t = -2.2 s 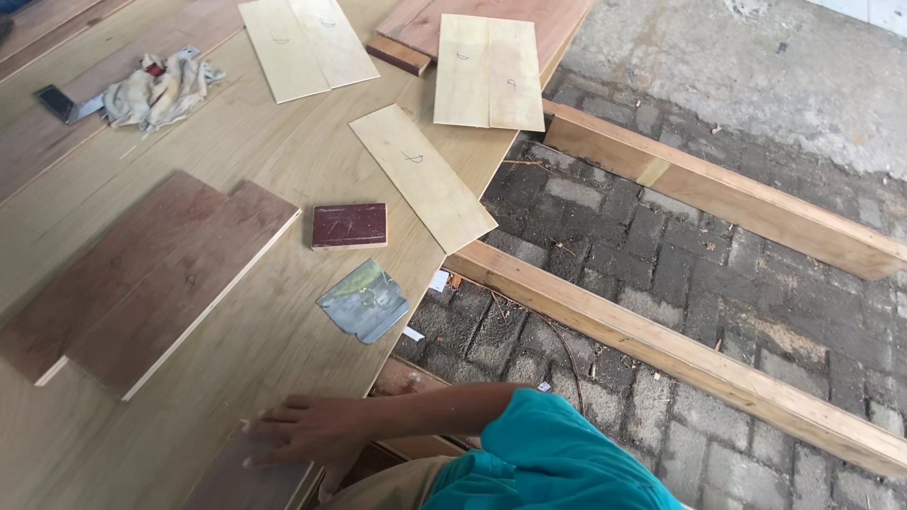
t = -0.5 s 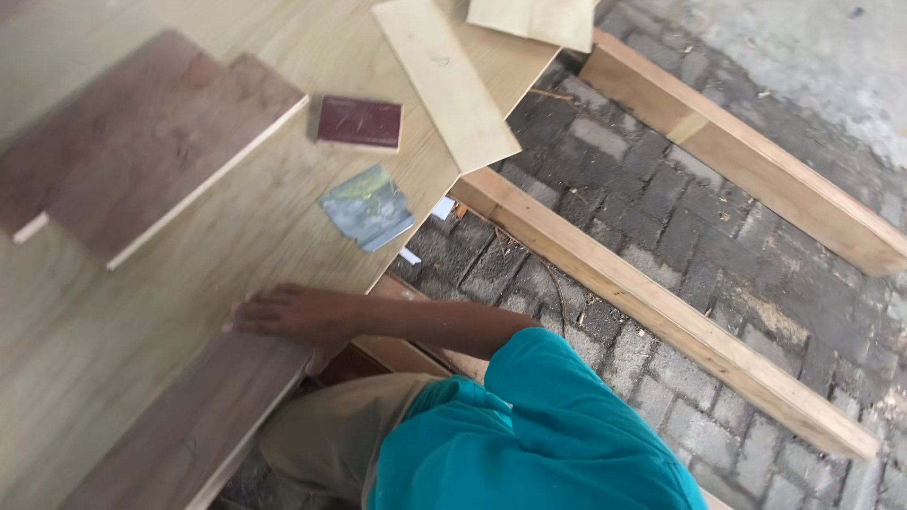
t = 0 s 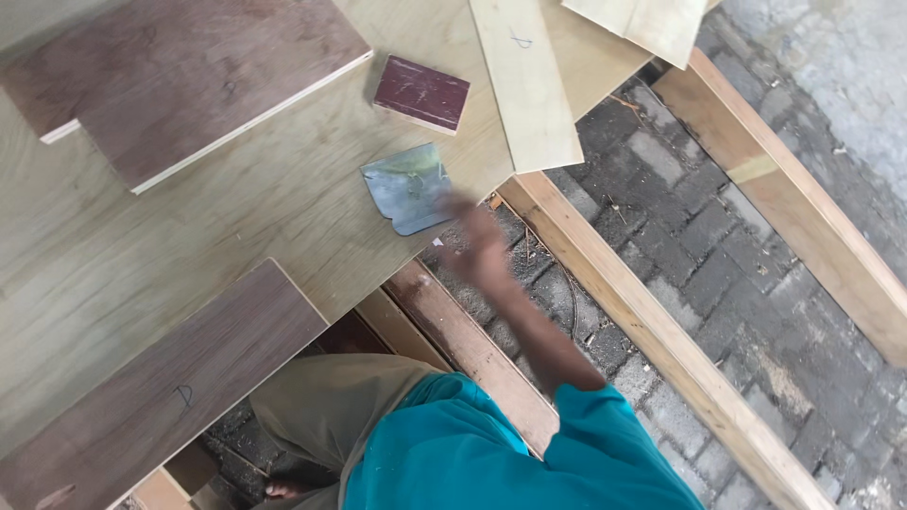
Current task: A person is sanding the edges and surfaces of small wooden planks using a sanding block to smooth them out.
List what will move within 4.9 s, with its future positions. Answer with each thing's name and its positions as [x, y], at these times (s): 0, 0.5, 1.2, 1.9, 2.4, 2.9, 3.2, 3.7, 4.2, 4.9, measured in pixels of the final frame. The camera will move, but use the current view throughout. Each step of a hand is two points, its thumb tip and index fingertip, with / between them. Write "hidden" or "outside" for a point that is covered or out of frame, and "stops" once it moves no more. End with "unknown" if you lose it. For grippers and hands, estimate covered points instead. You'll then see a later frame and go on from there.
thin wood-grain veneer sheet with pale back: [523, 60] [579, 97] outside [136, 431] [147, 400] [153, 395] stops
right hand: [428, 246]/[438, 206] [621, 156]/[625, 168] outside [342, 323]/[336, 316] [335, 330]/[332, 321] [340, 329]/[338, 321] [338, 329]/[339, 322] [334, 330]/[337, 321] [334, 328]/[336, 321] [328, 326]/[333, 323]

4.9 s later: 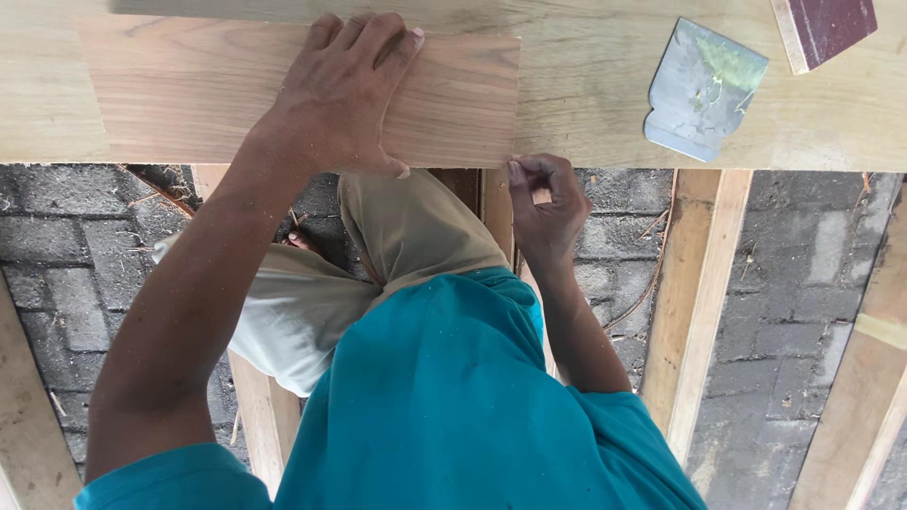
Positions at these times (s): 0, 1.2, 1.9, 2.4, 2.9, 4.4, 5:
thin wood-grain veneer sheet with pale back: [303, 95] [228, 190] [307, 118] [318, 95] [314, 91] [308, 107] [287, 105]
left hand: [400, 180]/[419, 43] [274, 257]/[241, 141] [382, 172]/[380, 78] [405, 182]/[421, 43] [403, 181]/[422, 42] [270, 181]/[206, 167] [198, 134]/[124, 133]
right hand: [512, 171]/[520, 173] [376, 213]/[392, 198] [499, 174]/[510, 169] [515, 168]/[542, 156] [512, 162]/[543, 147] [198, 53]/[175, 18] [362, 10]/outside

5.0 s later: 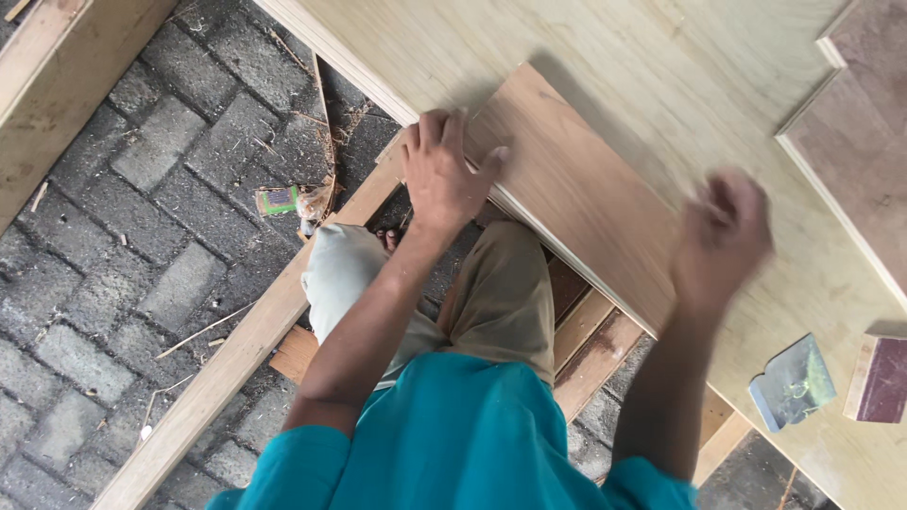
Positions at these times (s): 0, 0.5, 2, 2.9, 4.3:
thin wood-grain veneer sheet with pale back: [588, 198] [585, 191] [579, 206] [563, 190] [591, 204]
left hand: [505, 159]/[465, 119] [478, 139]/[458, 121] [438, 172]/[515, 102] [419, 152]/[477, 98] [534, 194]/[509, 117]
right hand: [701, 203]/[718, 180] [668, 334]/[664, 343] [666, 328]/[679, 343] [635, 343]/[695, 275] [671, 305]/[698, 295]

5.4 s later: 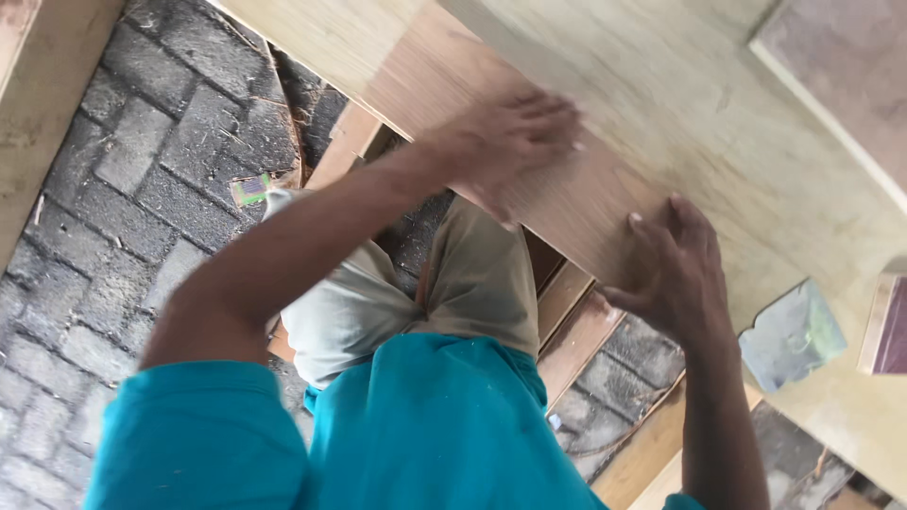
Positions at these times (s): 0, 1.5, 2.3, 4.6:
thin wood-grain veneer sheet with pale back: [522, 149] [538, 160] [529, 116] hidden
maroon sanding block: [889, 324] [889, 324] [889, 324] [628, 258]
left hand: [508, 242]/[585, 153] [418, 88]/[381, 82] [546, 169]/[551, 81] unknown
right hand: [608, 303]/[635, 225] [638, 272]/[660, 266] [726, 322]/[722, 328] [590, 287]/[614, 198]

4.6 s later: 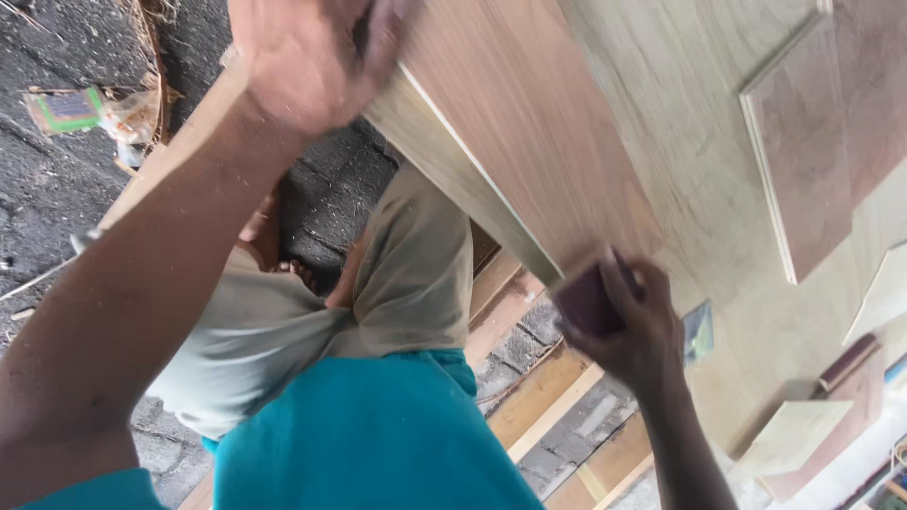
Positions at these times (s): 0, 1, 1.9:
maroon sanding block: [595, 297] [511, 51] [647, 242]
right hand: [562, 328]/[606, 252] [491, 126]/[544, 3] [618, 285]/[670, 207]

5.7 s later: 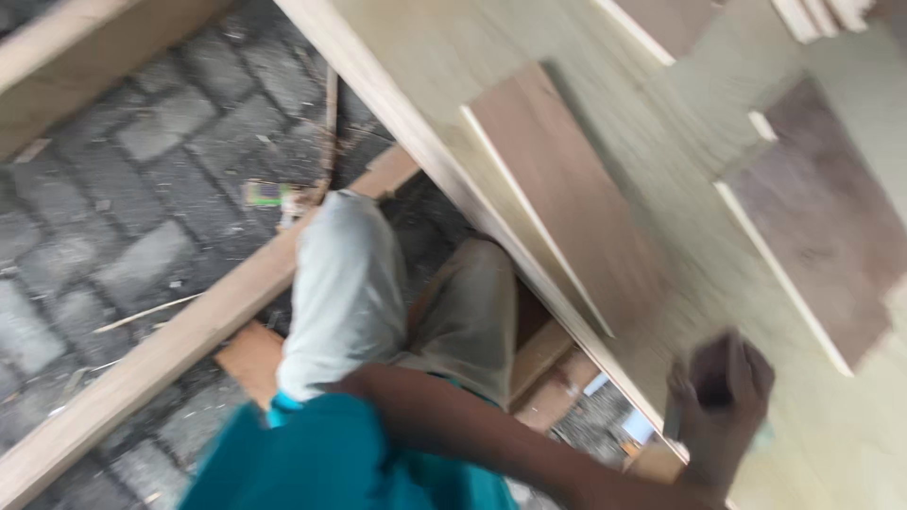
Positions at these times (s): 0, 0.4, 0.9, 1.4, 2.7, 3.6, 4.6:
thin wood-grain veneer sheet with pale back: [570, 198] [551, 182] [562, 209] [551, 192] [555, 185] [549, 184] [548, 216]
brown rectangular plywood plank: [567, 201] [548, 184] [559, 211] [549, 195] [553, 187] [547, 186] [546, 219]
maroon sanding block: [713, 375] [625, 266] [525, 82] [589, 240] [635, 273] [632, 264] [515, 82]
right hand: [672, 377]/[729, 344] [607, 299]/[625, 242] [503, 124]/[524, 64] [564, 271]/[583, 209] [610, 304]/[631, 244] [610, 297]/[629, 235] [496, 119]/[519, 59]

